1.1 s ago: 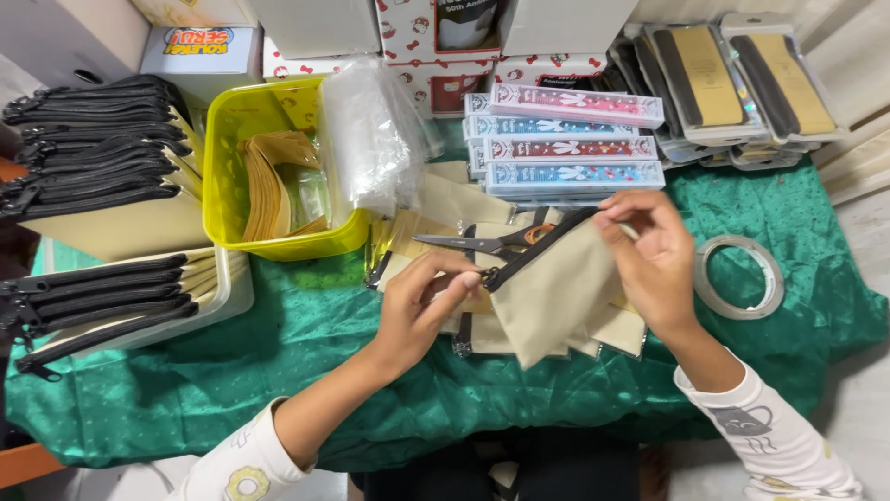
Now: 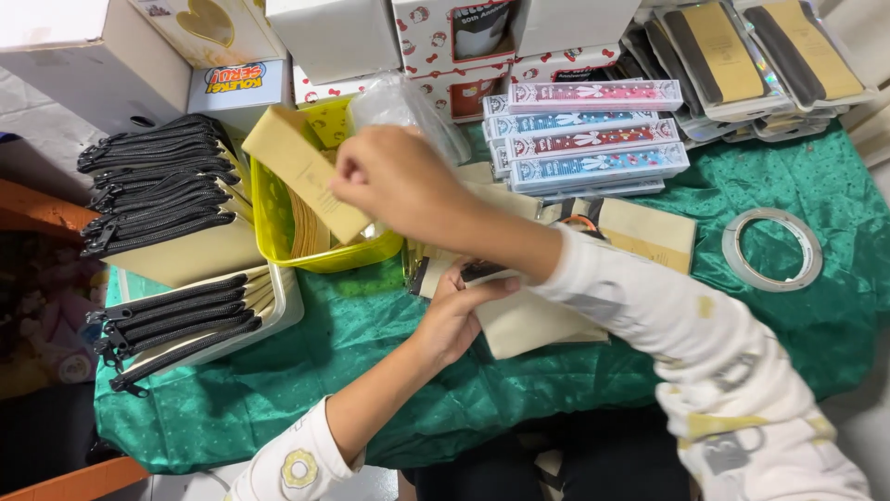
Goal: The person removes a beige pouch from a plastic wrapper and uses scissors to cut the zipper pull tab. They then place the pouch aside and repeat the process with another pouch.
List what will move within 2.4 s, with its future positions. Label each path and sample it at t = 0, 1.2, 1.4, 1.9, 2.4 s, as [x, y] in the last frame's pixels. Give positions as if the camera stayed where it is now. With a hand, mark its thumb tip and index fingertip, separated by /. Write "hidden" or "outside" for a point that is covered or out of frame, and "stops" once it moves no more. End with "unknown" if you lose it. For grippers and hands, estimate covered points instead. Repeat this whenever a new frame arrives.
beige pouch with black zipper: [533, 309] [491, 273] [490, 272] [496, 259] [507, 268]
brown kraft paper label sleeve: [307, 174] [492, 274] [494, 272] [503, 256] [512, 267]
left hand: [513, 283]/[510, 258] [431, 261]/[423, 288] [433, 256]/[412, 256] [453, 244]/[439, 238] [477, 247]/[455, 235]
right hand: [337, 185]/[353, 194] [536, 323]/[541, 286] [533, 314]/[531, 250] [542, 280]/[536, 285] [555, 300]/[538, 272]

